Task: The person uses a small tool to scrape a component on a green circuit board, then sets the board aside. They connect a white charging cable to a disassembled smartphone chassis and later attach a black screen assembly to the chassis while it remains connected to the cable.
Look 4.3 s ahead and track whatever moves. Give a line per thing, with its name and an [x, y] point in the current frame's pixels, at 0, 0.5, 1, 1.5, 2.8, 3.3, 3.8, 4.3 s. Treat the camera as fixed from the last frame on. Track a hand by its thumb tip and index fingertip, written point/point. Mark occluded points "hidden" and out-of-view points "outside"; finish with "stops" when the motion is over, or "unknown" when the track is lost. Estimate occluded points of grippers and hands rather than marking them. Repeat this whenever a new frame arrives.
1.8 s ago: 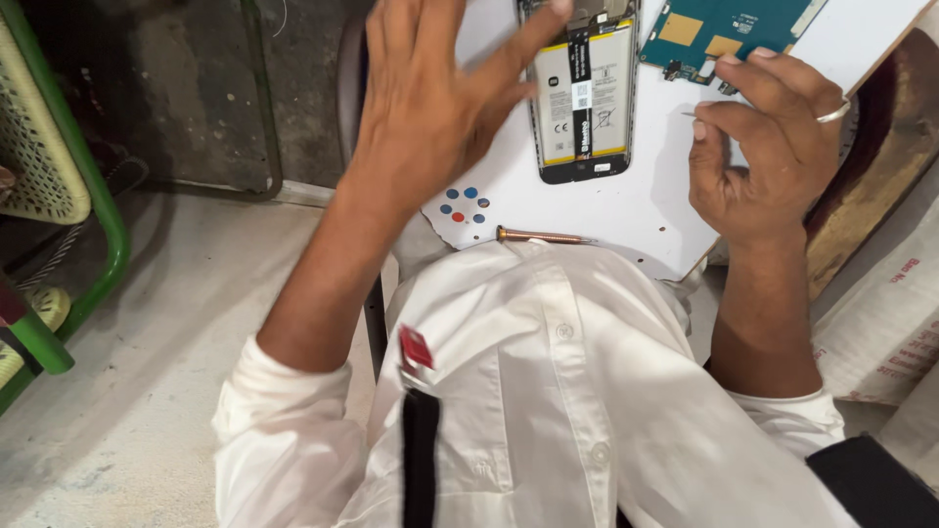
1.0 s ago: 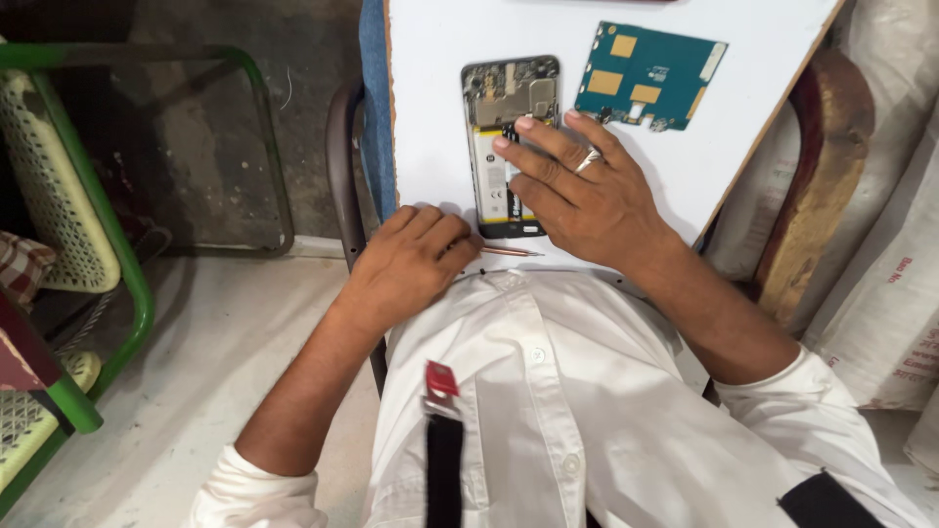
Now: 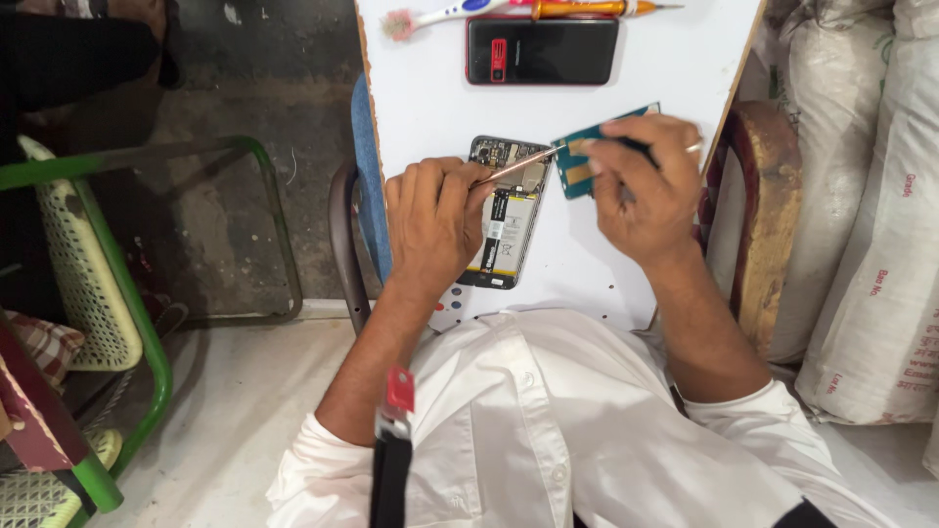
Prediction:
disassembled smartphone: [508, 214] [508, 214] [505, 208] [501, 238] [524, 159] [494, 178] [489, 209] [512, 259]
slim copper screwdriver: [514, 167] [508, 166] [525, 161] [645, 170] hidden [633, 189] [650, 93] [562, 41]
left hand: [489, 182]/[480, 170] [483, 179]/[475, 166] [493, 183]/[485, 169] [539, 259]/[483, 186] [540, 205]/[525, 132] [524, 243]/[495, 155] [515, 246]/[502, 180] [521, 290]/[561, 243]
right hand: [596, 153]/[592, 149] outside [520, 188]/[506, 159] [611, 157]/[631, 149] [657, 402]/[635, 378] [603, 169]/[616, 158] [644, 93]/[655, 82] [575, 38]/[573, 25]

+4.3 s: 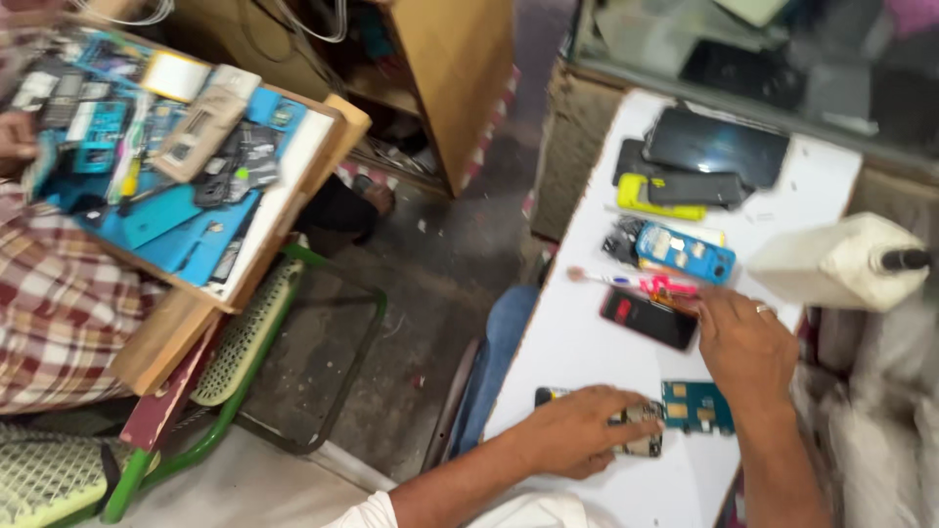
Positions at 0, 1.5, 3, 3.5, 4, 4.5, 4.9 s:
disassembled smartphone: [616, 425] [574, 455] hidden [570, 436] [582, 427] [576, 469] [573, 470]
slim copper screwdriver: [690, 298] [711, 267] stops
white charging cable: [301, 26] hidden [308, 34] [345, 4] [355, 111] [339, 251] [306, 295]
left hand: [607, 457]/[659, 429] [549, 366]/[552, 346] [355, 21]/[340, 13] [446, 52]/[431, 51] [469, 173]/[458, 166] [461, 301]/[461, 290] [451, 360]/[416, 288]
right hand: [703, 301]/[704, 294] [619, 439]/[628, 422] [632, 462]/[636, 448] [623, 434]/[627, 419] [627, 424]/[630, 406] [618, 489]/[619, 454] [595, 507]/[602, 438]

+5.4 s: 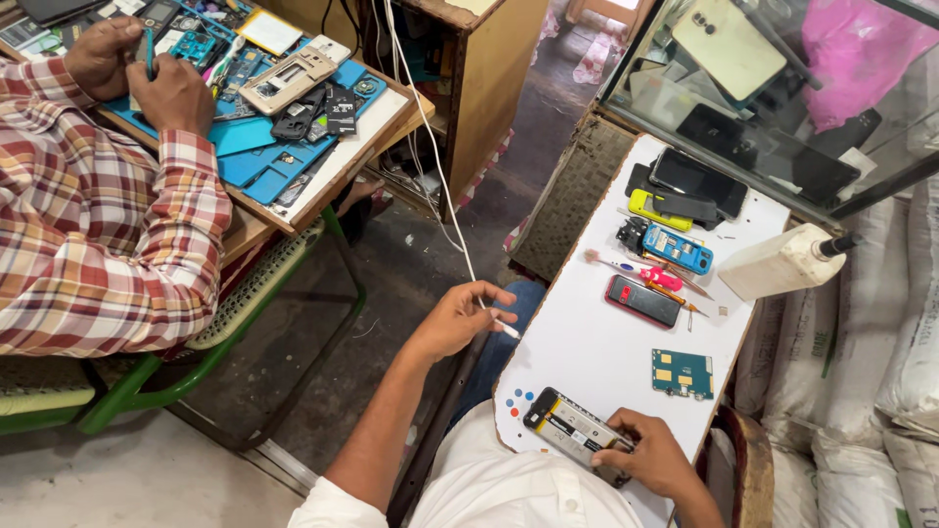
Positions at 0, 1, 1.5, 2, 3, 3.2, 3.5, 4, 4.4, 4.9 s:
disassembled smartphone: [580, 434] [524, 286] [523, 285] [471, 256] [457, 219] [453, 216] [450, 224] [510, 309] [493, 297] [460, 265]
white charging cable: [445, 183] [467, 147] [464, 137] [481, 142] [522, 154] [503, 142] [498, 150] [506, 162] [486, 147] [451, 120]
left hand: [500, 311]/[509, 301] [517, 274]/[542, 258] [515, 270]/[542, 257] [481, 258]/[487, 224] [469, 219]/[474, 188] [479, 217]/[464, 181] [490, 240]/[464, 184] [515, 326]/[541, 299] [456, 253]/[517, 273] [525, 273]/[492, 213]
right hand: [595, 462]/[609, 439] [568, 303]/[572, 283] [575, 278]/[577, 268] [590, 224]/[598, 212] [609, 212]/[623, 208] [539, 237]/[548, 226] [532, 239]/[544, 225] [538, 242]/[539, 228] [532, 251]/[529, 241] [524, 240]/[526, 230]

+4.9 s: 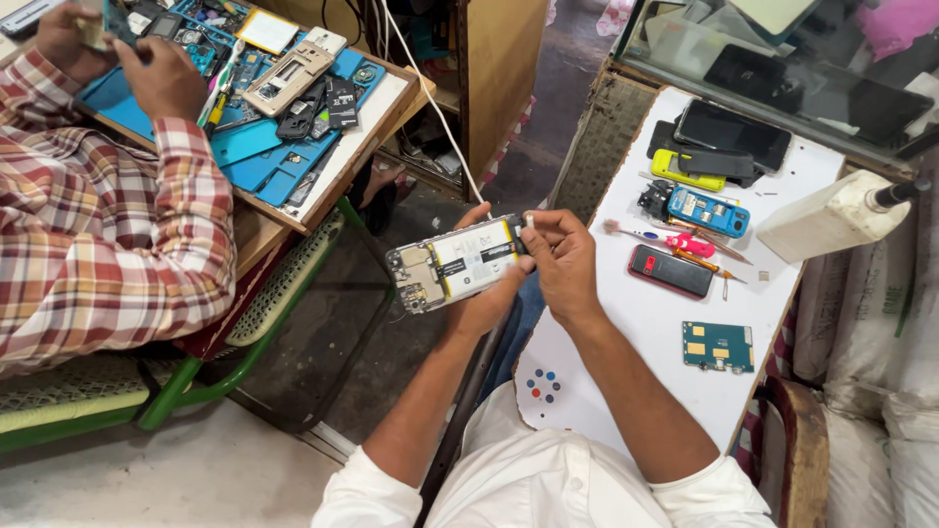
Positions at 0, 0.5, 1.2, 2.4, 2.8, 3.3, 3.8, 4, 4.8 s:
disassembled smartphone: [458, 263] [431, 251] [418, 246] [429, 241] [424, 242] stops
white charging cable: [439, 113] [460, 117] [465, 125] [489, 161] stops
left hand: [526, 265]/[487, 206] [486, 250]/[465, 210] [455, 244]/[441, 210] [464, 242]/[449, 207] [474, 249]/[442, 206] stops
right hand: [526, 231]/[527, 220] [520, 237]/[513, 219] [498, 259]/[506, 244] [508, 248]/[513, 240] stops

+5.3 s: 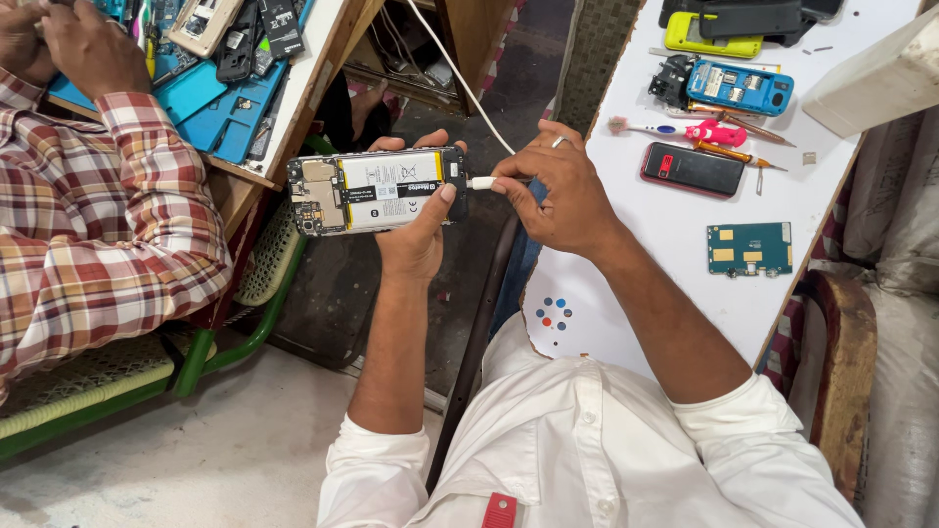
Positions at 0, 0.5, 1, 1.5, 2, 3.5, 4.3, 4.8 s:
disassembled smartphone: [377, 191] [382, 191] [385, 196] [402, 206] [437, 222] [456, 150] [401, 154] [398, 154]
white charging cable: [461, 79] [457, 77] [426, 54] [343, 42] [339, 68] [320, 49] [295, 40] [290, 40]
left hand: [453, 190]/[400, 142] [459, 190]/[408, 144] [460, 188]/[412, 149] [463, 198]/[407, 157] [501, 236]/[457, 190] [427, 173]/[432, 144] [392, 174]/[391, 145] [388, 174]/[393, 145]
right hand: [493, 185]/[498, 182] [493, 186]/[498, 184] [495, 191]/[494, 172] [477, 214]/[459, 194] [482, 221]/[474, 202] [495, 198]/[498, 183] [577, 262]/[577, 250] [577, 271]/[577, 258]

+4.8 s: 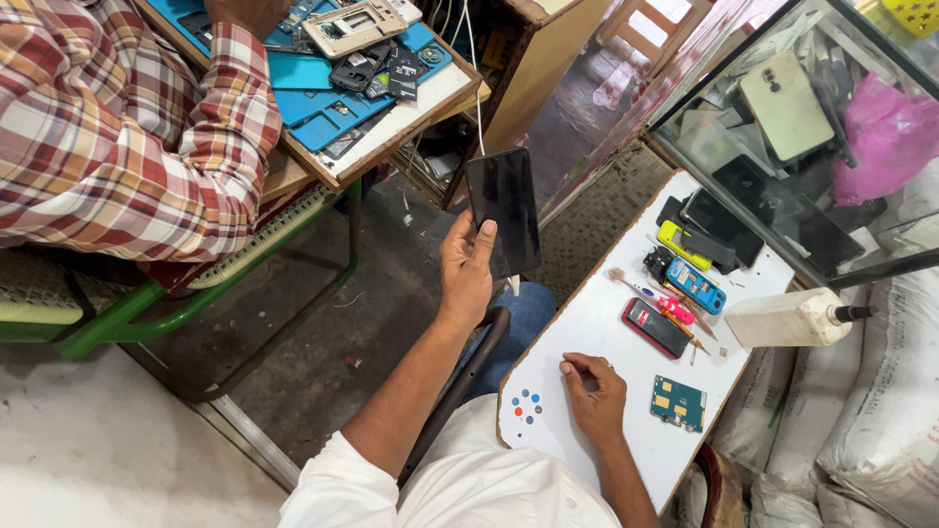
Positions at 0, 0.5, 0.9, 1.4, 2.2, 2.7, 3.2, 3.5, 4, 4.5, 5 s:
disassembled smartphone: [503, 213] [507, 214] [508, 213] [579, 236] [634, 324] [629, 336] stops
white charging cable: [478, 95] [480, 93] [491, 97] [536, 166] [579, 198] [554, 161] [544, 139] [530, 143] [530, 154] [535, 162] [535, 163]
left hand: [492, 223]/[499, 204] [496, 222]/[501, 204] [498, 224]/[498, 202] [566, 240]/[569, 216] [627, 322]/[639, 291] [589, 342]/[627, 289] [581, 332]/[621, 287] [586, 338]/[619, 284] [556, 287]/[558, 287] [570, 283]/[568, 289] [570, 279]/[568, 286]
right hand: [564, 366]/[567, 356] [561, 366]/[564, 356] [564, 363]/[566, 351] [578, 365]/[583, 352] [630, 346]/[619, 338] stops

